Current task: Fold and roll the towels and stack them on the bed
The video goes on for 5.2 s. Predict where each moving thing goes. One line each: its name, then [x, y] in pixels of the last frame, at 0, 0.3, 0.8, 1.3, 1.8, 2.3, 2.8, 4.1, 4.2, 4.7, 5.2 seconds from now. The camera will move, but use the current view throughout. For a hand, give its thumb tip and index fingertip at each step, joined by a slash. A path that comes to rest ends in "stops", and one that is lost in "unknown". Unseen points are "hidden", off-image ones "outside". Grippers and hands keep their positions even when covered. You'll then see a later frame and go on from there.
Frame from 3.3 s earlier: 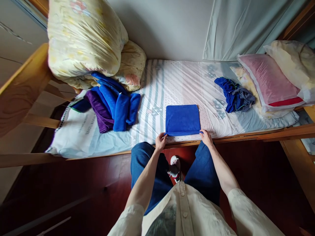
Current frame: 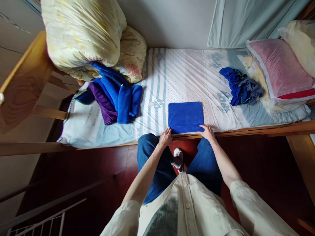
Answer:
left hand: [171, 136]/[173, 128] [170, 134]/[173, 128] [168, 130]/[172, 127] [168, 126]/[169, 127] [167, 128]/[168, 130] [167, 128]/[168, 130] [168, 129]/[168, 128] [168, 132]/[173, 125] [168, 131]/[173, 126] [169, 129]/[171, 124] [169, 126]/[169, 123]
right hand: [199, 131]/[198, 125] [202, 130]/[198, 124] [204, 128]/[200, 123] [203, 124]/[202, 124] [203, 124]/[203, 127] [203, 125]/[203, 128] [203, 125]/[203, 128] [202, 130]/[200, 123] [203, 129]/[200, 123] [204, 127]/[201, 121] [200, 125]/[202, 123]

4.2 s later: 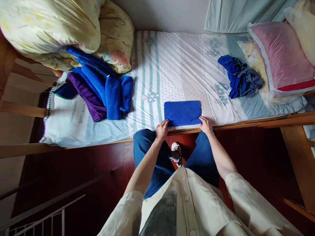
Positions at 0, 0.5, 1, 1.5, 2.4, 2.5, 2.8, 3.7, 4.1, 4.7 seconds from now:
blue towel: [183, 113] [183, 112] [183, 114] [183, 118] [183, 118] [183, 118] [182, 117] [183, 115] [183, 121] [183, 122]
right hand: [201, 123]/[197, 116] [202, 121]/[199, 115] [198, 119]/[200, 117] [199, 120]/[201, 124] [201, 120]/[198, 119] [201, 120]/[198, 119] [196, 122]/[197, 118] [200, 120]/[199, 115] [200, 118]/[201, 117] [200, 118]/[201, 118]

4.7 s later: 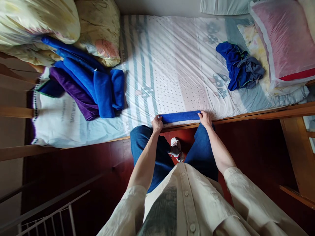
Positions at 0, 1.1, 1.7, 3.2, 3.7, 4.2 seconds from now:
blue towel: [180, 117] [181, 116] [187, 116] [105, 102] [102, 104] [107, 104]
left hand: [160, 117]/[161, 115] [163, 119]/[163, 121] [164, 116]/[164, 114] [115, 114]/[108, 113] unknown
right hand: [198, 113]/[199, 112] [201, 115]/[200, 114] [167, 123]/[164, 107] [62, 108]/[67, 97] [70, 111]/[73, 100] [82, 117]/[77, 95]

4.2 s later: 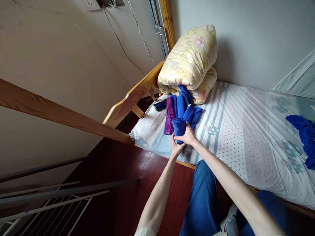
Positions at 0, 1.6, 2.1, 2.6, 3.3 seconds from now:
blue towel: [179, 128] [184, 124] stops
blue towel: [310, 150] [310, 150] [304, 156] outside outside

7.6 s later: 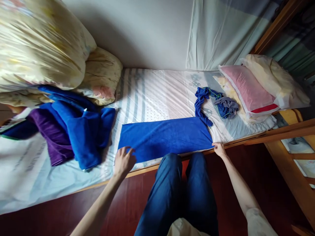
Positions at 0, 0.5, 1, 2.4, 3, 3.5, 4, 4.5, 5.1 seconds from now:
crumpled blue towel: [200, 105] [200, 105] [205, 103] [209, 103] stops
left hand: [133, 154]/[136, 152] [165, 142]/[165, 142] [166, 143]/[165, 143] [166, 143]/[166, 142] [165, 143]/[165, 142] [164, 143]/[164, 143] [163, 143]/[163, 143] [179, 141]/[180, 134] [139, 147]/[135, 140]
right hand: [209, 141]/[211, 138] [194, 119]/[192, 118] [211, 114]/[212, 109] [172, 139]/[170, 133] [180, 139]/[180, 131] [199, 136]/[200, 129] stops

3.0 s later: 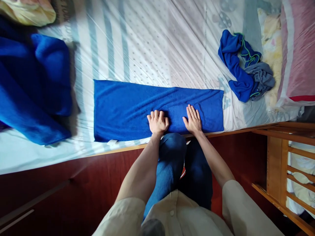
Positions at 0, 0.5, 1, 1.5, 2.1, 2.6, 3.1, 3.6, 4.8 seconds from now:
left hand: [165, 118]/[164, 116] [163, 118]/[163, 117] [162, 117]/[162, 117] [182, 119]/[185, 110] [128, 120]/[121, 109] [118, 123]/[106, 109] [178, 118]/[181, 107] [164, 106]/[162, 93] [116, 92]/[105, 81]
right hand: [184, 117]/[186, 106] [209, 116]/[212, 107] stops

